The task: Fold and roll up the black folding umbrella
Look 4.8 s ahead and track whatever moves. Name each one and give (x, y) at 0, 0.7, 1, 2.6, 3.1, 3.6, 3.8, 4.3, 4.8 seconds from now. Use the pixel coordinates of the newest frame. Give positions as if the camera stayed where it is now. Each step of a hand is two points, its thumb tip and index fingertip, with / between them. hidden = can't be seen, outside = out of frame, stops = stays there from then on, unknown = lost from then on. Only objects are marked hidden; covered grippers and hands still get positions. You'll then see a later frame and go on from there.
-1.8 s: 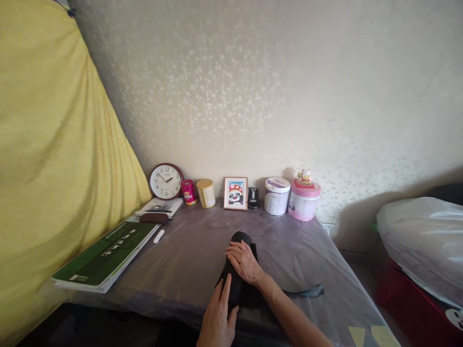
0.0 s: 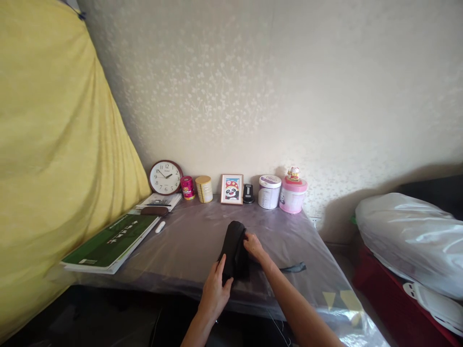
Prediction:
left hand: (228, 277)/(224, 254) (228, 281)/(228, 255) (230, 285)/(235, 260) (237, 300)/(222, 275) (240, 303)/(228, 271) (238, 305)/(228, 265) (233, 312)/(225, 267) stops
right hand: (246, 242)/(241, 240) (245, 239)/(240, 239) (233, 240)/(236, 237) (229, 237)/(232, 233) (231, 239)/(231, 236) (231, 240)/(230, 241) (234, 240)/(232, 242) (232, 241)/(233, 243) (232, 244)/(234, 242)

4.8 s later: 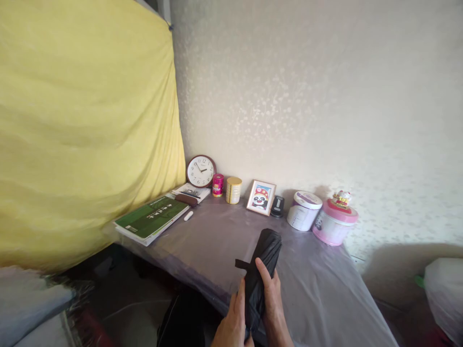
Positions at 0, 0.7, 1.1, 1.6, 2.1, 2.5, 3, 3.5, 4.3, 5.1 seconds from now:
black folding umbrella: (260, 275) (258, 275) (260, 276) (256, 271) (256, 272) (254, 272) (253, 276) (254, 279) (246, 273) (250, 260)
left hand: (245, 340)/(243, 280) (247, 336)/(244, 278) (251, 321)/(238, 265) (243, 306)/(247, 269) (242, 306)/(252, 274) (241, 307)/(252, 278) (238, 314)/(243, 277) (228, 318)/(242, 280) (222, 291)/(223, 268) (230, 289)/(230, 274)
right hand: (260, 261)/(259, 258) (259, 260)/(258, 257) (260, 262)/(254, 263) (258, 269)/(269, 259) (263, 277)/(261, 278) (256, 269)/(255, 272) (258, 256)/(254, 257) (257, 271)/(249, 265) (293, 285)/(288, 283) (295, 289)/(288, 287)

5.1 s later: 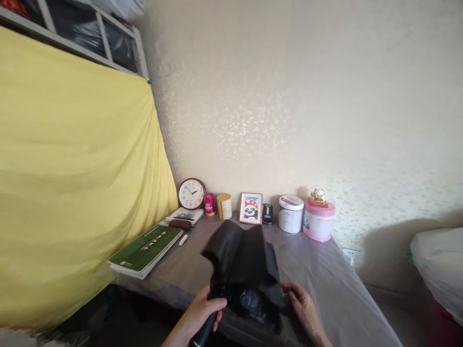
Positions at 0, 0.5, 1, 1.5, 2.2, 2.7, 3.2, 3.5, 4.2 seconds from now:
black folding umbrella: (242, 270) (258, 281) (257, 280) (257, 279) (275, 294) (275, 295) (273, 298) (274, 298) (273, 294)
left hand: (224, 302)/(225, 288) (226, 313)/(230, 285) unknown

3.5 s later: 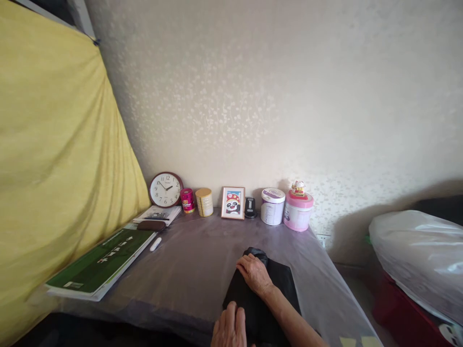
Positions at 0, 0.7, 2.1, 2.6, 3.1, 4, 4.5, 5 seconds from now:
left hand: (241, 345)/(241, 309) (235, 325)/(247, 297) outside/(240, 293) outside/(240, 298) (235, 345)/(237, 302) (234, 326)/(245, 297) (234, 332)/(243, 296) outside/(240, 297)
right hand: (237, 264)/(237, 268) (253, 248)/(249, 247) (273, 277)/(272, 270) (238, 264)/(240, 258) (235, 270)/(235, 262) (239, 271)/(232, 274) (247, 247)/(243, 247) (267, 253)/(265, 249)

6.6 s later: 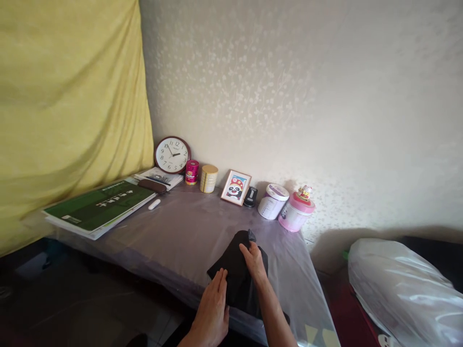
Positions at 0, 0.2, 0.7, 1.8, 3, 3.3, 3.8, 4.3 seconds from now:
left hand: (220, 310)/(226, 273) (220, 309)/(225, 273) (227, 305)/(239, 278) (221, 310)/(231, 270) (219, 309)/(229, 268) (219, 308)/(228, 268) (219, 311)/(228, 268) (219, 309)/(223, 276)
right hand: (241, 244)/(242, 242) (236, 244)/(238, 241) (230, 252)/(226, 256) (240, 247)/(235, 243) (265, 257)/(263, 265) (269, 259)/(268, 270) (253, 239)/(249, 241) (234, 241)/(234, 239)

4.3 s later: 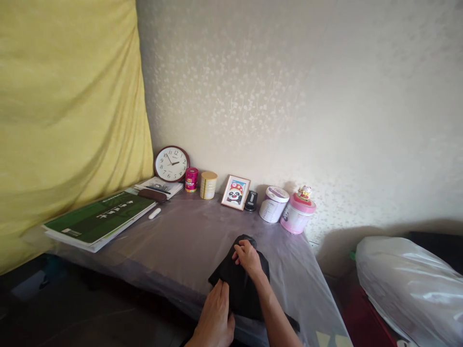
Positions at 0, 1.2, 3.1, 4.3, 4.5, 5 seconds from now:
black folding umbrella: (241, 277) (242, 274) (247, 270) (251, 278) (247, 276) (243, 277)
left hand: (225, 319)/(227, 284) (217, 315)/(234, 275) (229, 300)/(230, 278) (228, 313)/(226, 274) (226, 314)/(226, 274) (226, 309)/(222, 280)
right hand: (237, 246)/(236, 243) (252, 238)/(247, 234) unknown

